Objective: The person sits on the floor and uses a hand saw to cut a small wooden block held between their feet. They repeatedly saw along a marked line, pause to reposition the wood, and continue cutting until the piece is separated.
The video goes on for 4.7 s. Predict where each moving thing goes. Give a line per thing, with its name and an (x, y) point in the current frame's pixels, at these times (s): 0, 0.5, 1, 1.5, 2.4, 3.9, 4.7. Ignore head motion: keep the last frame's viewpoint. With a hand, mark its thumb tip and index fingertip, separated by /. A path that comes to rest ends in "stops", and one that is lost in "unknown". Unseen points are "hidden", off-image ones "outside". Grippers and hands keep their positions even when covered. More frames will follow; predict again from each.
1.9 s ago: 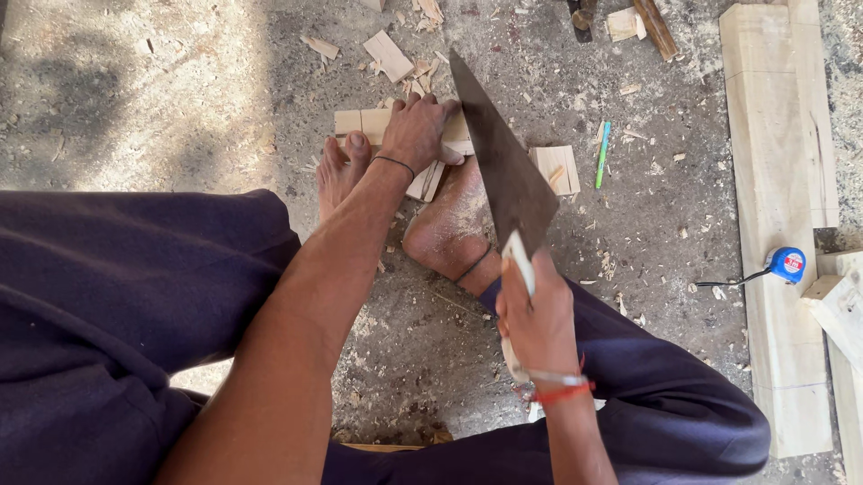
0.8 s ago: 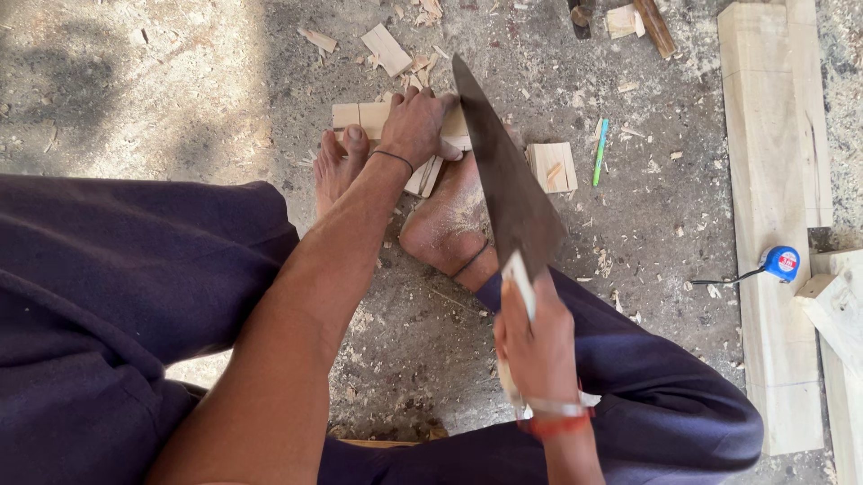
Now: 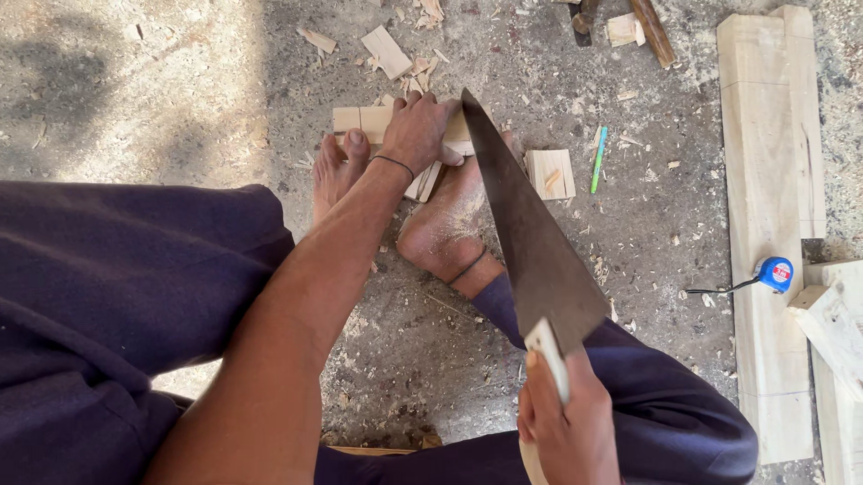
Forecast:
hand saw with white handle: (537, 253) (543, 278) (540, 279) (542, 277) (500, 165) (497, 172) (544, 288)
pale wooden block with saw cuts: (411, 125) (414, 125) (415, 125) (415, 124) (410, 122) (392, 122) (413, 125)
left hand: (453, 166)/(454, 110) (455, 167)/(457, 111) (454, 167)/(457, 111) (454, 166)/(458, 109) (452, 165)/(454, 104) (435, 164)/(435, 112) (441, 165)/(443, 117)
right hand: (527, 348)/(527, 324) (529, 377)/(531, 341) (529, 376)/(531, 348) (528, 375)/(532, 340) (497, 258)/(496, 261) (493, 255)/(488, 261) (540, 400)/(542, 372)

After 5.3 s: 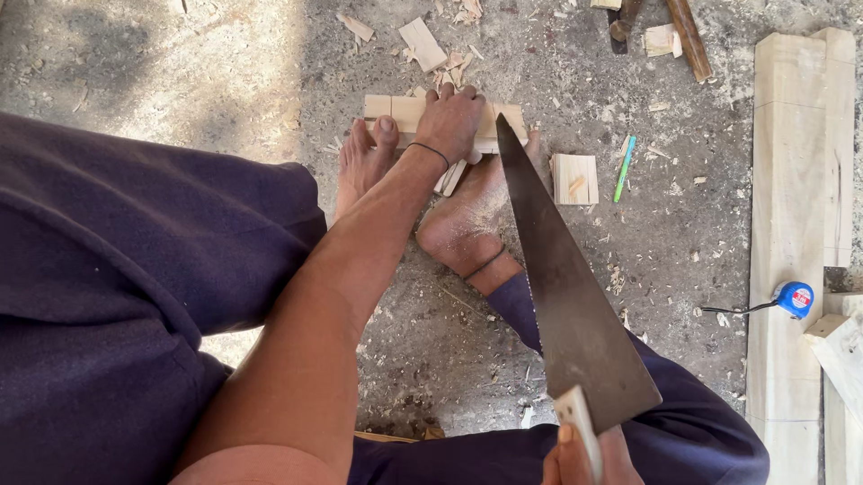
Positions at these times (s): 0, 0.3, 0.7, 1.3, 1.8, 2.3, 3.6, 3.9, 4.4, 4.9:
hand saw with white handle: (573, 303) (537, 162) (564, 261) (554, 241) (578, 296) (578, 301) (534, 185) (566, 289) (544, 245) (532, 198)
right hand: (547, 365)/(547, 336) (525, 246)/(520, 259) (551, 356)/(556, 347) (545, 336)/(547, 322) (562, 401)/(565, 367) (565, 404)/(568, 383) (529, 276)/(530, 283) (557, 396)/(560, 370) (543, 354)/(541, 355) (528, 306)/(528, 308)

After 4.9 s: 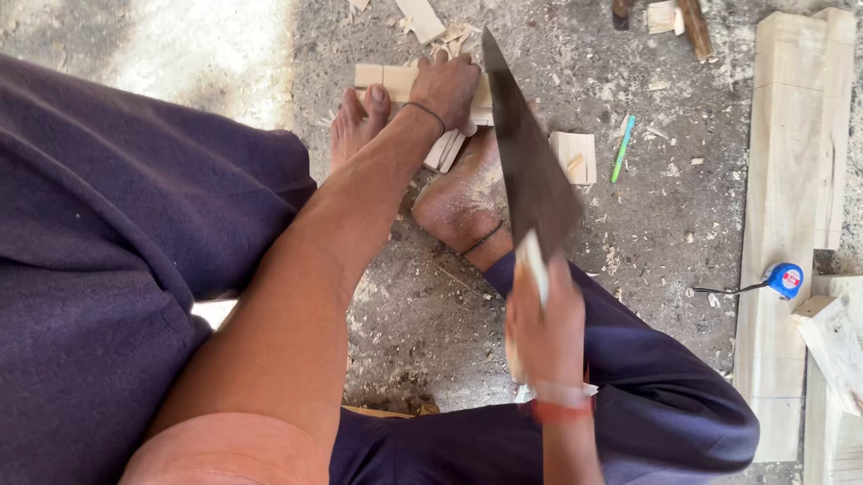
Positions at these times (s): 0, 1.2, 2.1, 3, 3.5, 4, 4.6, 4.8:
hand saw with white handle: (531, 175) (530, 164) (551, 257) (594, 297) (618, 261) (595, 254) (591, 247) (576, 244)
left hand: (465, 133)/(463, 87) (460, 130)/(465, 82) (465, 135)/(466, 88) (465, 133)/(463, 83) (469, 113)/(469, 68) (463, 112)/(477, 71) (480, 128)/(486, 61) (465, 135)/(480, 55)
right hand: (525, 283)/(525, 286) (531, 248)/(525, 262) (556, 369)/(547, 362) (590, 412)/(586, 389) (608, 382)/(594, 360) (588, 372)/(575, 355) (579, 367)/(566, 351) (566, 359)/(555, 346)

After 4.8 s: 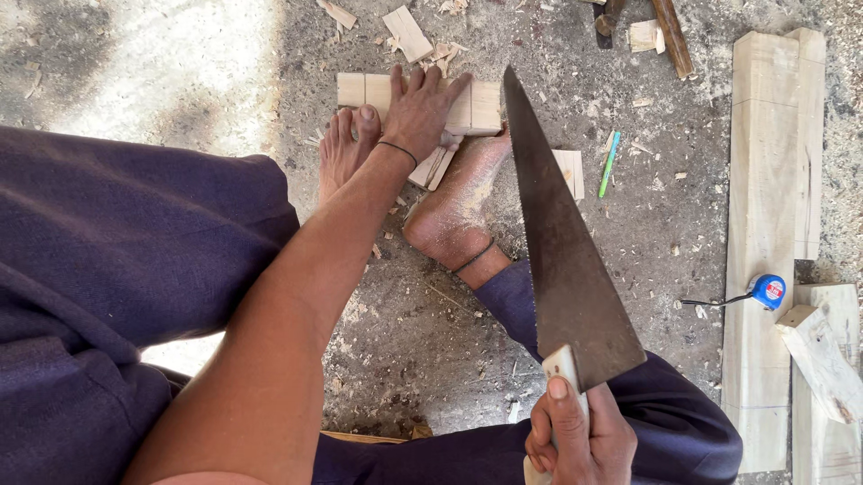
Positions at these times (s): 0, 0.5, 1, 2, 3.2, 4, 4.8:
hand saw with white handle: (566, 263) (549, 248) (553, 253) (537, 280) (527, 237) (544, 274) (612, 286)
left hand: (453, 151)/(467, 73) (456, 155)/(460, 88) (460, 156)/(462, 86) (444, 153)/(452, 98) (445, 144)/(455, 95) stops
right hand: (559, 381)/(547, 366) (552, 352)/(533, 352) (556, 360)/(537, 357) (540, 389)/(525, 382) (529, 330)/(518, 333) (547, 380)/(543, 366) unknown

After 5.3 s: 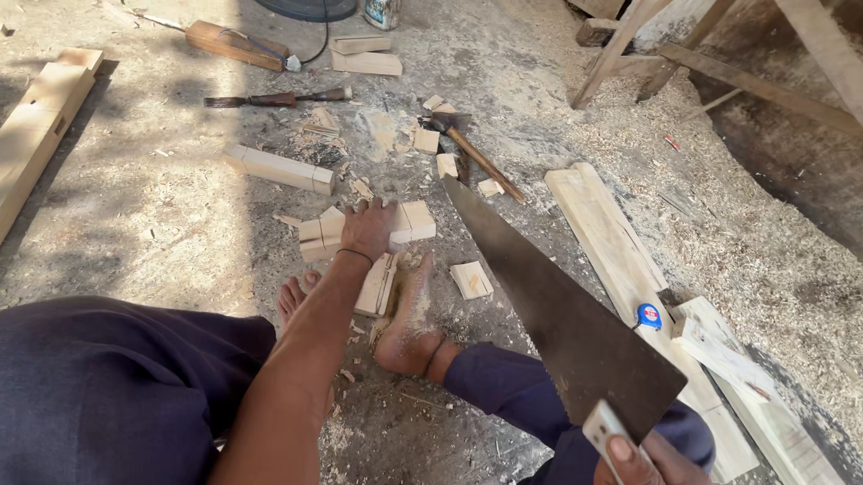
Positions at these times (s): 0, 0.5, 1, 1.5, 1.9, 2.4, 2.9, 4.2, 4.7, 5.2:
hand saw with white handle: (573, 330) (541, 143) (560, 196) (592, 235) (490, 271) (459, 294) (459, 294) (459, 294) (459, 294) (494, 275)
pale wooden block with saw cuts: (367, 230) (344, 87) (303, 146) (302, 142) (311, 150) (323, 160) (334, 169) stops
pale wooden block with dark knot: (723, 360) (723, 360) (723, 360) (723, 360) (723, 360) (723, 360) hidden (571, 270) (435, 265) (372, 297)
left hand: (393, 252)/(390, 202) (341, 171)/(341, 135) (358, 325)/(350, 296) (329, 204)/(331, 171) (358, 220)/(364, 193) (423, 250)/(438, 234) (477, 303)/(481, 269) (538, 284)/(557, 204) (449, 279)/(468, 246) (402, 276)/(387, 267)
right hand: (619, 457)/(627, 419) (621, 209)/(595, 236) (581, 216)/(571, 243) (606, 252)/(596, 269) (550, 280)/(532, 301) (486, 447)/(492, 476) (507, 478)/outside (577, 241)/(569, 221) (563, 333)/(558, 299) (530, 334)/(541, 318)

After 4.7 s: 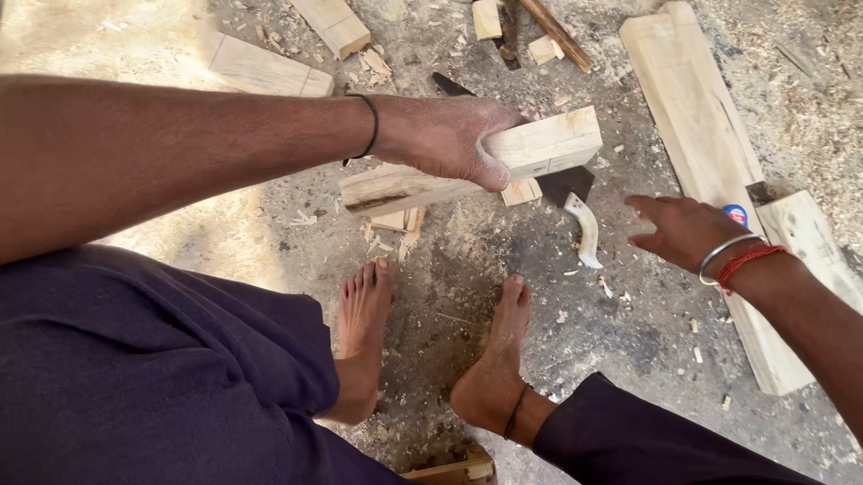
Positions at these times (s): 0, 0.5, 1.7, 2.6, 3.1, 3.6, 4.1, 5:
hand saw with white handle: (556, 178) (532, 151) (608, 77) (493, 195) (497, 196) (506, 193) stops
pale wooden block with dark knot: (472, 162) (398, 195) (394, 163) (390, 175) (387, 178) stops
left hand: (496, 200)/(521, 149) (433, 181)/(414, 167) (427, 195)/(429, 139) (425, 201)/(430, 147) (430, 203)/(428, 146) (432, 202)/(430, 147) (431, 202)/(429, 150) (431, 199)/(432, 156)
right hand: (626, 246)/(624, 203) (578, 235)/(593, 217) (617, 163)/(631, 125) (535, 306)/(523, 291) (534, 300)/(525, 292) (546, 305)/(531, 291) (526, 295)/(522, 303) (532, 303)/(526, 309)

